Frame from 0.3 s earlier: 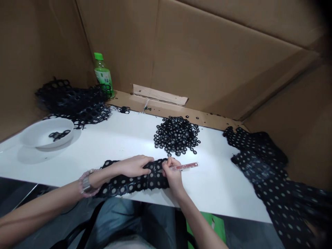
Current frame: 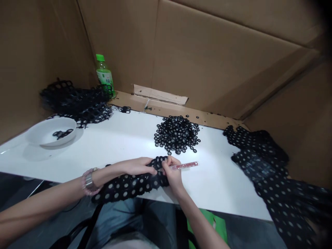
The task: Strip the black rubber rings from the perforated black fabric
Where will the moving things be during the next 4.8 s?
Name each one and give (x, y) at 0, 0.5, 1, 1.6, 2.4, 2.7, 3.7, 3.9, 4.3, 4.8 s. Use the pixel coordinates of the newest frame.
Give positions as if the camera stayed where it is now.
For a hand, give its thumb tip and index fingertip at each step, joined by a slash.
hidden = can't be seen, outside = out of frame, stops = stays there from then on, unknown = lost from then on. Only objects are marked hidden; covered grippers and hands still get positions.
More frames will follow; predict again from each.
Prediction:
black perforated rubber sheet: (132, 184) (133, 183) (134, 184) (134, 177) (131, 176) stops
red pen-like picking tool: (184, 166) (180, 170) (174, 176) (190, 154) (174, 153) (181, 150) (173, 158) (182, 153) (183, 155) (178, 156)
left hand: (154, 174)/(159, 171) (150, 179)/(156, 171) (150, 178)/(156, 173) (155, 161)/(150, 161) (156, 156)/(154, 158) (156, 158)/(153, 158) (155, 158)/(154, 149) (155, 160)/(157, 149) (156, 170)/(161, 147) (154, 168)/(160, 150)
right hand: (162, 161)/(170, 168) (159, 170)/(165, 177) (156, 173)/(162, 179) (167, 152)/(173, 158) (160, 152)/(164, 157) (164, 149)/(169, 154) (160, 155)/(165, 159) (163, 152)/(168, 157) (163, 152)/(169, 158) (161, 158)/(167, 162)

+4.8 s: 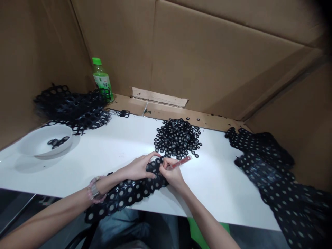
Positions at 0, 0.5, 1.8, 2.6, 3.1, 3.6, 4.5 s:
black perforated rubber sheet: (128, 189) (128, 188) (128, 178) (129, 173) stops
red pen-like picking tool: (179, 163) (173, 173) (175, 157) (181, 150) (171, 144) (166, 146) (172, 146)
left hand: (154, 177)/(161, 157) (154, 174)/(159, 157) (151, 167)/(159, 148) (154, 150)/(151, 153) (147, 153)/(145, 156) (147, 152)/(146, 156) (150, 157)/(141, 158)
right hand: (161, 166)/(168, 170) (158, 169)/(164, 175) (158, 160)/(164, 165) (161, 150)/(168, 156) (154, 145)/(158, 149) (151, 149)/(155, 152) (156, 149)/(162, 152)

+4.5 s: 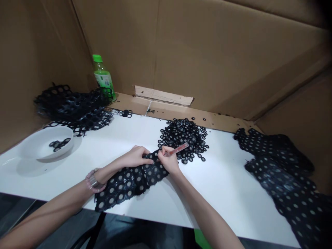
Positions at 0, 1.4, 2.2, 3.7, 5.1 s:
black perforated rubber sheet: (131, 180) (132, 180) (131, 181) (130, 182) (132, 188)
red pen-like picking tool: (177, 149) (182, 149) (169, 155) (178, 153) (182, 158)
left hand: (154, 161)/(144, 162) (154, 157)/(150, 157) (154, 161)/(152, 156) (151, 164)/(159, 150) (155, 177)/(153, 165)
right hand: (160, 153)/(166, 157) (163, 148)/(169, 155) (157, 155)/(162, 160) (160, 156)/(165, 161) (162, 158)/(169, 166)

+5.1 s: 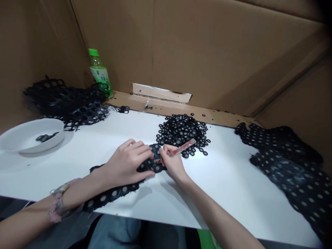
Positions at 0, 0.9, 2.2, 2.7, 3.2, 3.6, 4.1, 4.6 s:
black perforated rubber sheet: (126, 181) (122, 167) (123, 175) stops
red pen-like picking tool: (182, 148) (178, 151) (174, 138) (172, 138) (166, 139) (179, 142) (175, 141) (172, 143)
left hand: (153, 169)/(150, 157) (151, 167)/(146, 174) (150, 152)/(147, 147) (149, 149)/(150, 143) (149, 149)/(148, 141) (149, 148)/(151, 145) (152, 153)/(144, 155) (152, 153)/(147, 155)
right hand: (160, 149)/(168, 157) (160, 157)/(167, 162) (157, 137)/(161, 145) (157, 142)/(161, 147) (153, 143)/(157, 149) (158, 141)/(164, 147) (158, 146)/(163, 151) (156, 146)/(162, 152)

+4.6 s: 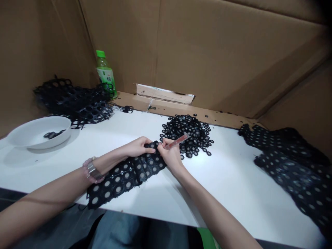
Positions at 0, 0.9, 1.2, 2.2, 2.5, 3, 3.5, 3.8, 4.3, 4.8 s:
red pen-like picking tool: (176, 142) (182, 144) (180, 143) (185, 147) (185, 148) (179, 149) (185, 148) (184, 147) (180, 149) (185, 147)
left hand: (156, 152)/(151, 153) (153, 150)/(146, 151) (153, 149)/(146, 150) (156, 157)/(151, 154) (155, 157)/(154, 153) (156, 156)/(159, 150) (157, 153)/(157, 148) stops

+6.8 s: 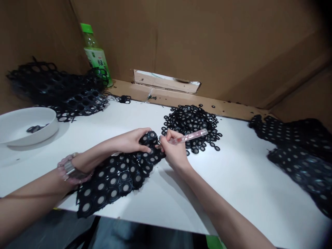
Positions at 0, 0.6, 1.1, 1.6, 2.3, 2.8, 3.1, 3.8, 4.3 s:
black perforated rubber sheet: (120, 176) (120, 175) (120, 175) (120, 174) (128, 161) (115, 161) stops
red pen-like picking tool: (190, 136) (181, 132) (177, 135) (190, 135) (187, 137) (185, 140) (184, 138) stops
left hand: (153, 151)/(154, 140) (153, 150)/(152, 138) (154, 150)/(155, 140) (152, 147)/(152, 140) (129, 189)/(128, 183) (149, 163)/(151, 161) (154, 161)/(151, 158) (147, 159)/(148, 164) (149, 158)/(148, 164)
right hand: (162, 138)/(169, 144) (158, 141)/(165, 144) (156, 142)/(164, 147) (164, 139)/(172, 144) (164, 144)/(171, 148) (164, 146)/(170, 150) (163, 147)/(170, 151) stops

